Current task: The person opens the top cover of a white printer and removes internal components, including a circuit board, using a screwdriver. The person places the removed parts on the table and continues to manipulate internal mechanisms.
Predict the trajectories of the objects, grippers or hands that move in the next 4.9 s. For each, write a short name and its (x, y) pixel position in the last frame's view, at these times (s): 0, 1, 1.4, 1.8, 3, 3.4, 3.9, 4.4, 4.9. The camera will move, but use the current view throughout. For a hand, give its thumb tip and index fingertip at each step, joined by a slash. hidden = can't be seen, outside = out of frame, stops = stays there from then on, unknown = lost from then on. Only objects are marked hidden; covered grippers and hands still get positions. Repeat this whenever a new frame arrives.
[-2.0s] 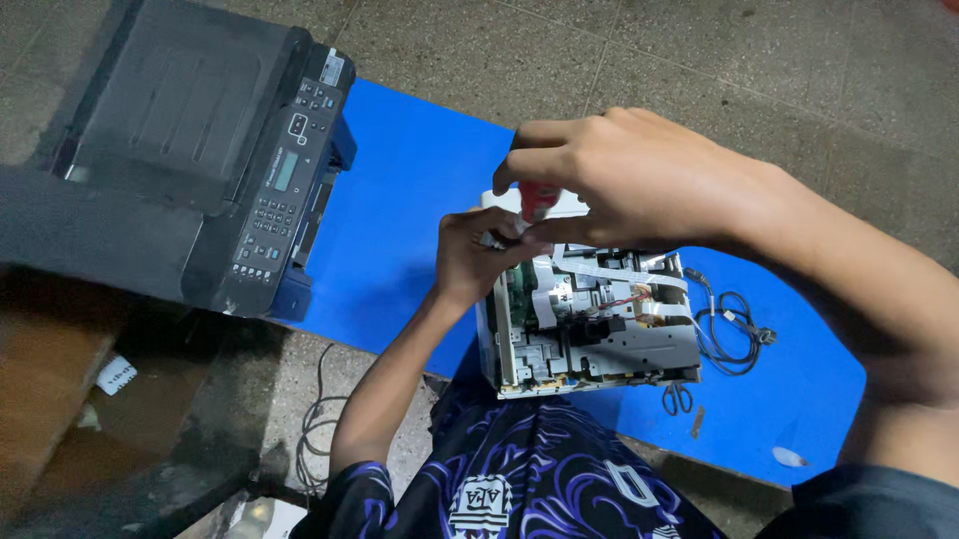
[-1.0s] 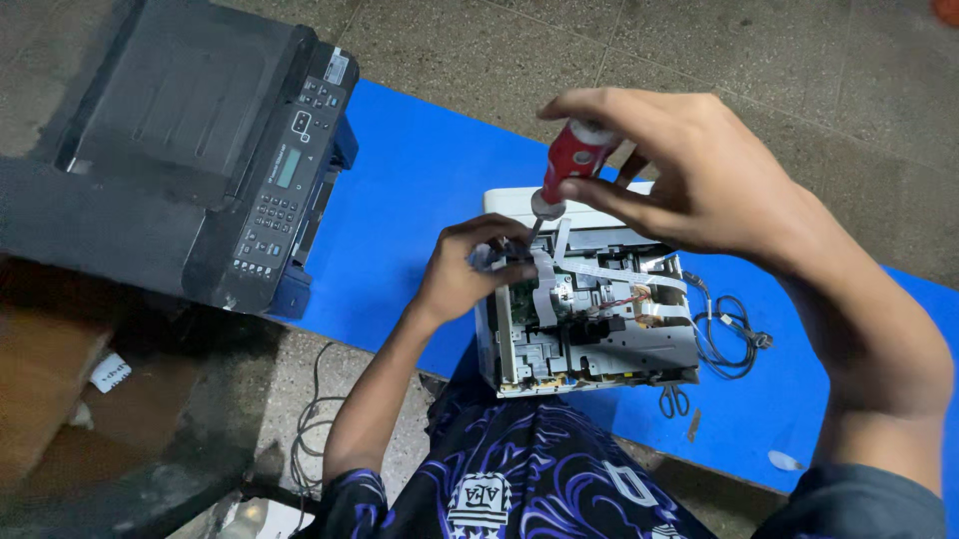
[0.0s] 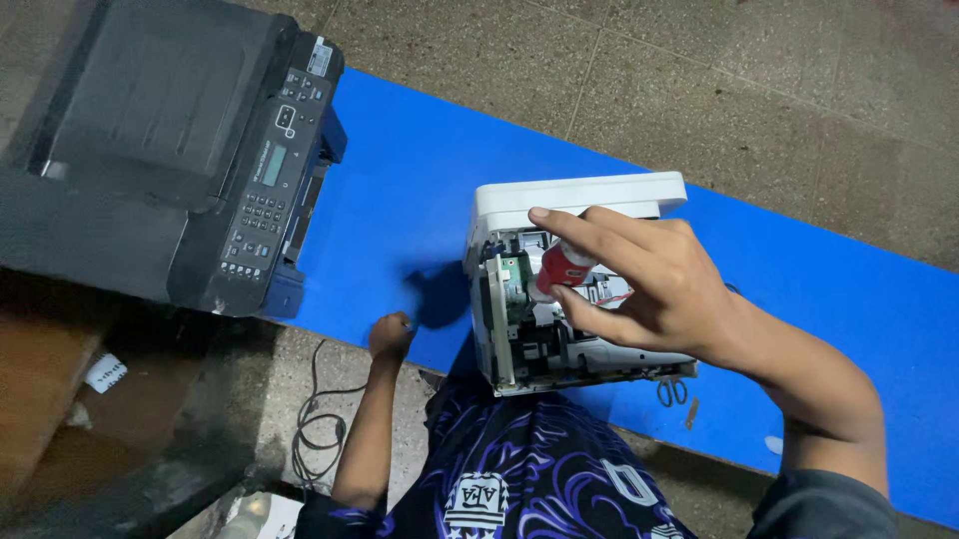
red-handled screwdriver: (557, 273) (532, 294) (524, 285) (516, 290) (570, 260) (642, 236) (646, 232) (629, 260) (613, 262)
left hand: (418, 317)/(414, 313) (521, 310)/(539, 294) (524, 306)/(528, 292) (536, 310)/(531, 277) (507, 320)/(505, 291) (431, 263)/(432, 254) (399, 316)/(396, 315) (397, 275)/(396, 265) (513, 302)/(537, 269)
right hand: (560, 292)/(540, 210) (535, 312)/(536, 260) (572, 327)/(512, 308) (526, 307)/(517, 273) (582, 273)/(581, 204) (645, 224)/(666, 157) (646, 233)/(666, 170) (641, 259)/(695, 198) (655, 256)/(712, 196)

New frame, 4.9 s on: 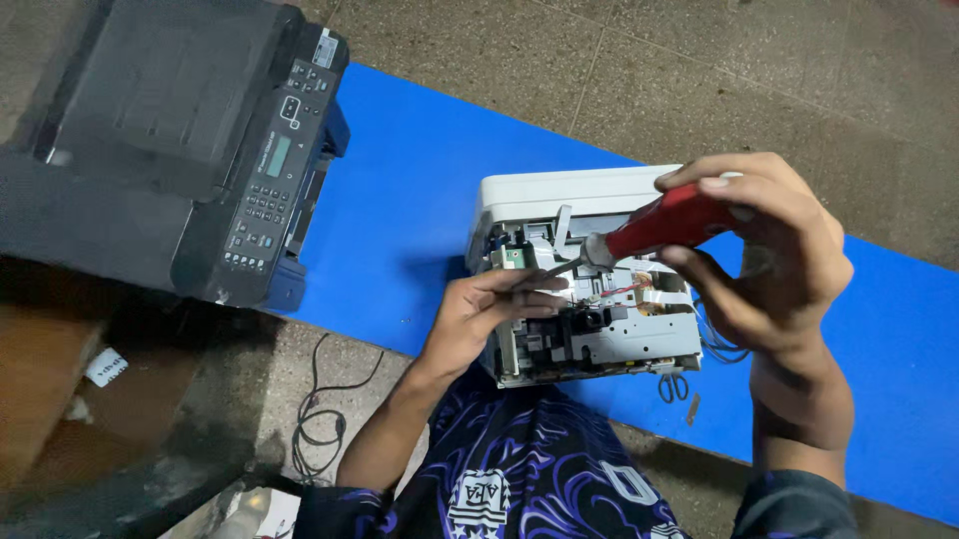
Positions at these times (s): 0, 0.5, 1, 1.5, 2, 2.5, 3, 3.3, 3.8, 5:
red-handled screwdriver: (632, 237) (793, 373) (702, 386) (621, 399) stops
green circuit board: (518, 266) (518, 266) (518, 266) (518, 266) (518, 266) (548, 288) (559, 286) (558, 283) (545, 280) (539, 281)
left hand: (517, 295)/(542, 262) (396, 294)/(404, 279) (448, 284)/(441, 271) (521, 332)/(544, 303) (541, 311)/(546, 283) (537, 312)/(529, 304) (543, 306)/(531, 296) (533, 313)/(539, 287) (520, 309)/(522, 244) (500, 293)/(489, 232)
right hand: (664, 245)/(723, 182) (785, 361)/(821, 327) (610, 323)/(624, 302) (715, 323)/(726, 315) (580, 347)/(568, 320) (582, 329)/(567, 306) (575, 315)/(575, 299) (570, 313)/(577, 296) (571, 311)/(576, 296) (566, 304)/(570, 297)

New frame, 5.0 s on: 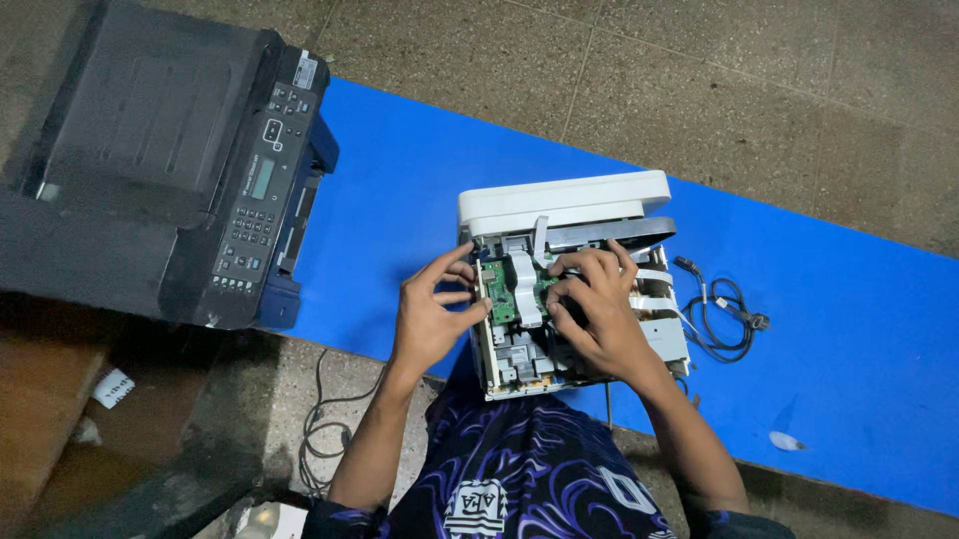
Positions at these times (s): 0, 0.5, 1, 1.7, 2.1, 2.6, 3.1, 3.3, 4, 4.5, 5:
green circuit board: (517, 292) (514, 292) (513, 293) (511, 293) (512, 293) (514, 294) (514, 297) (516, 294) (519, 291) (487, 297) (458, 334)
left hand: (488, 302)/(474, 242) (488, 303)/(477, 249) (492, 301)/(478, 248) (492, 301)/(474, 243) (490, 307)/(481, 258) (489, 306)/(476, 262) (491, 298)/(487, 277) (489, 288)/(485, 280) (489, 288)/(486, 273) (464, 288)/(458, 267) (442, 332)/(433, 301)
right hand: (552, 310)/(556, 304) (557, 336)/(551, 311) (565, 330)/(552, 309) (565, 330)/(556, 307) (563, 332)/(560, 319) (563, 337)/(546, 311) (563, 339)/(548, 314) (563, 338)/(546, 311) (558, 338)/(540, 310) (561, 345)/(552, 319) (517, 370)/(531, 324)

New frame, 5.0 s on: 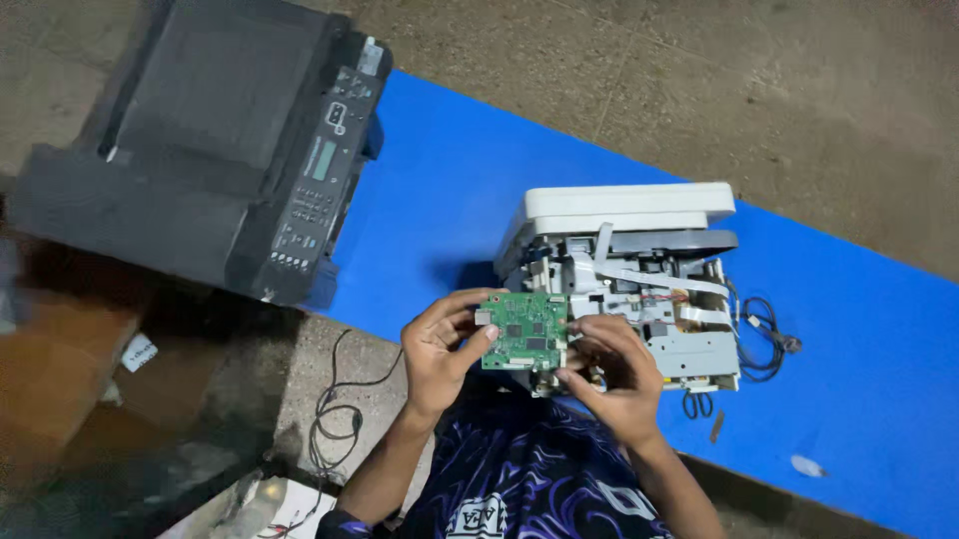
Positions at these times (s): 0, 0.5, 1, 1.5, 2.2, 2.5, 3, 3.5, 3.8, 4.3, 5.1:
green circuit board: (523, 331) (428, 444) outside outside outside outside outside outside outside outside outside
left hand: (491, 327)/(485, 296) (413, 465)/(394, 440) outside outside outside outside outside outside outside outside unknown
right hand: (563, 371)/(583, 327) (476, 440)/(452, 411) outside outside outside outside outside outside outside outside outside

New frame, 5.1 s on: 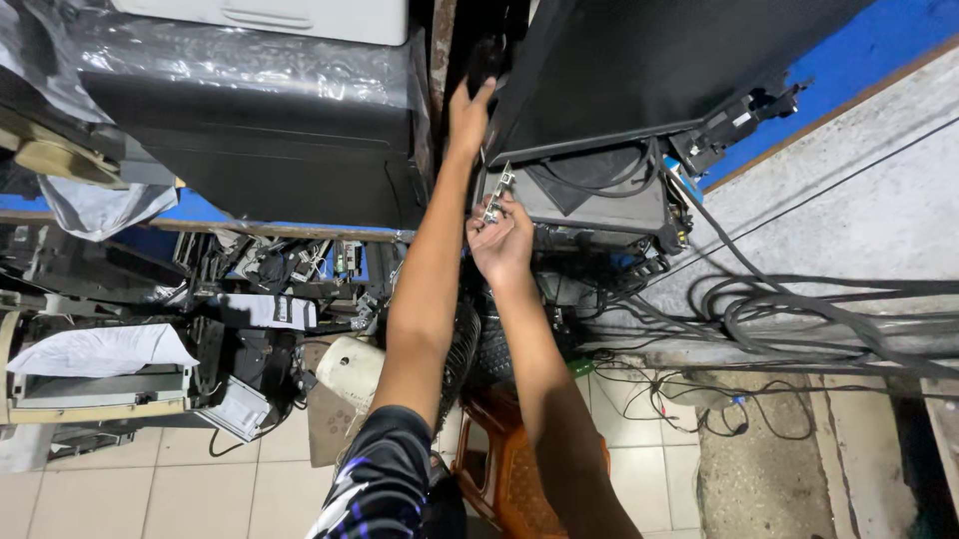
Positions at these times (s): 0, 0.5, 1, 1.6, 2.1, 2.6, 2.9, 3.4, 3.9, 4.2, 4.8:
green circuit board: (498, 196) (514, 222) (518, 268) (655, 499) outside outside outside outside outside outside outside
small clear bottle with black cap: (484, 64) (474, 106) (465, 146) (584, 487) outside outside outside outside outside outside outside
left hand: (508, 35)/(491, 14) (536, 29)/(502, 26) (492, 137)/(473, 96) (603, 520)/(601, 480) outside outside outside outside outside outside outside
right hand: (503, 186)/(501, 175) (515, 216)/(508, 189) (521, 267)/(516, 236) (663, 515)/(667, 488) outside outside outside outside outside outside outside

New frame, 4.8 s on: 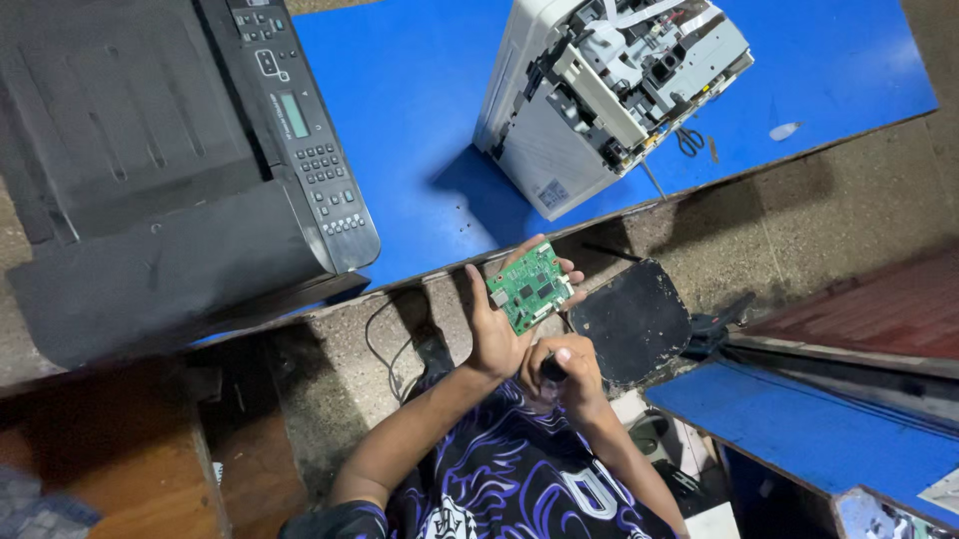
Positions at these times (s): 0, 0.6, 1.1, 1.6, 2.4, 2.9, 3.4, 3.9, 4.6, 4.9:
green circuit board: (530, 287) (561, 291) (580, 296) (578, 291) (578, 299) (576, 296) (572, 290) (564, 291) (505, 287) (460, 285)
small clear bottle with black cap: (548, 380) (602, 360) (597, 370) (598, 377) (607, 371) (610, 389) (584, 377) (591, 363) (599, 369) (579, 386)
left hand: (462, 266)/(541, 239) (503, 265)/(576, 249) (528, 270)/(596, 257) (524, 265)/(593, 250) (527, 267)/(594, 259) (523, 262)/(592, 255) (515, 263)/(582, 250) (507, 264)/(574, 250) (458, 262)/(516, 257) (420, 253)/(454, 250)
right hand: (567, 352)/(543, 383) (635, 313)/(600, 350) (623, 316)/(597, 357) (614, 338)/(589, 374) (636, 317)/(608, 355) (637, 346)/(609, 377) (596, 342)/(579, 374) (609, 315)/(587, 352) (572, 360)/(589, 374) (551, 375)/(575, 386)

